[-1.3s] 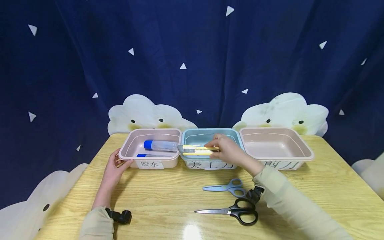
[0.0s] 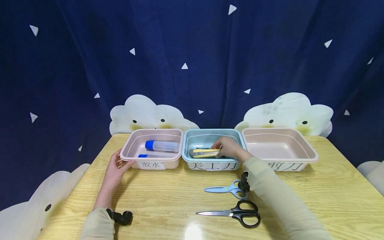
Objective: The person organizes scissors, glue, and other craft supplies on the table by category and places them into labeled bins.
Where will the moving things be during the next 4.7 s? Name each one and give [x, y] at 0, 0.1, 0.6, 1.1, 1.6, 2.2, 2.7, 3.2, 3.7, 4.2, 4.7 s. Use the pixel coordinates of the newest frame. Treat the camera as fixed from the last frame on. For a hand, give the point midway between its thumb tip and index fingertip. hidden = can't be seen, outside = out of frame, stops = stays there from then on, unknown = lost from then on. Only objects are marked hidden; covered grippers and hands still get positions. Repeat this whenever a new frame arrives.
left hand: [129, 154] [129, 154] [129, 154] [129, 154] [129, 153] [137, 149] [161, 150] [198, 165] [218, 189] [220, 194] [219, 190]
right hand: [215, 154] [215, 154] [217, 153] [222, 143] [242, 140] [272, 148] [292, 151] [302, 154] [310, 152] stops

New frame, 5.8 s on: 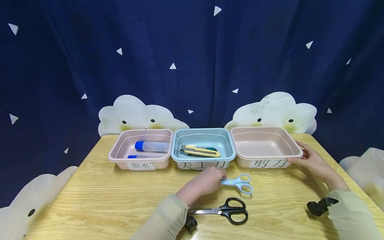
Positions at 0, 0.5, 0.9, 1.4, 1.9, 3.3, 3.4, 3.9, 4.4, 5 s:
light blue scissors: [233, 182] [250, 165] [259, 154] [262, 147] [261, 143] [259, 154] stops
left hand: [224, 181] [241, 167] [250, 157] [253, 148] [254, 144] [257, 144] [258, 144] [257, 153] [244, 161] [226, 175]

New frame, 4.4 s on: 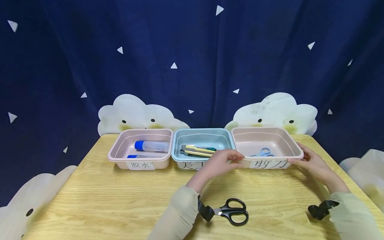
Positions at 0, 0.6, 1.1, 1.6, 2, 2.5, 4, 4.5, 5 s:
black-handled scissors: [220, 212] [220, 212] [220, 212] [220, 212] [220, 211] [222, 207] [251, 173] [260, 162] [266, 152]
left hand: [245, 162] [227, 176] [215, 198] [209, 211] [209, 209] [211, 206] [241, 172] [251, 162] [257, 153]

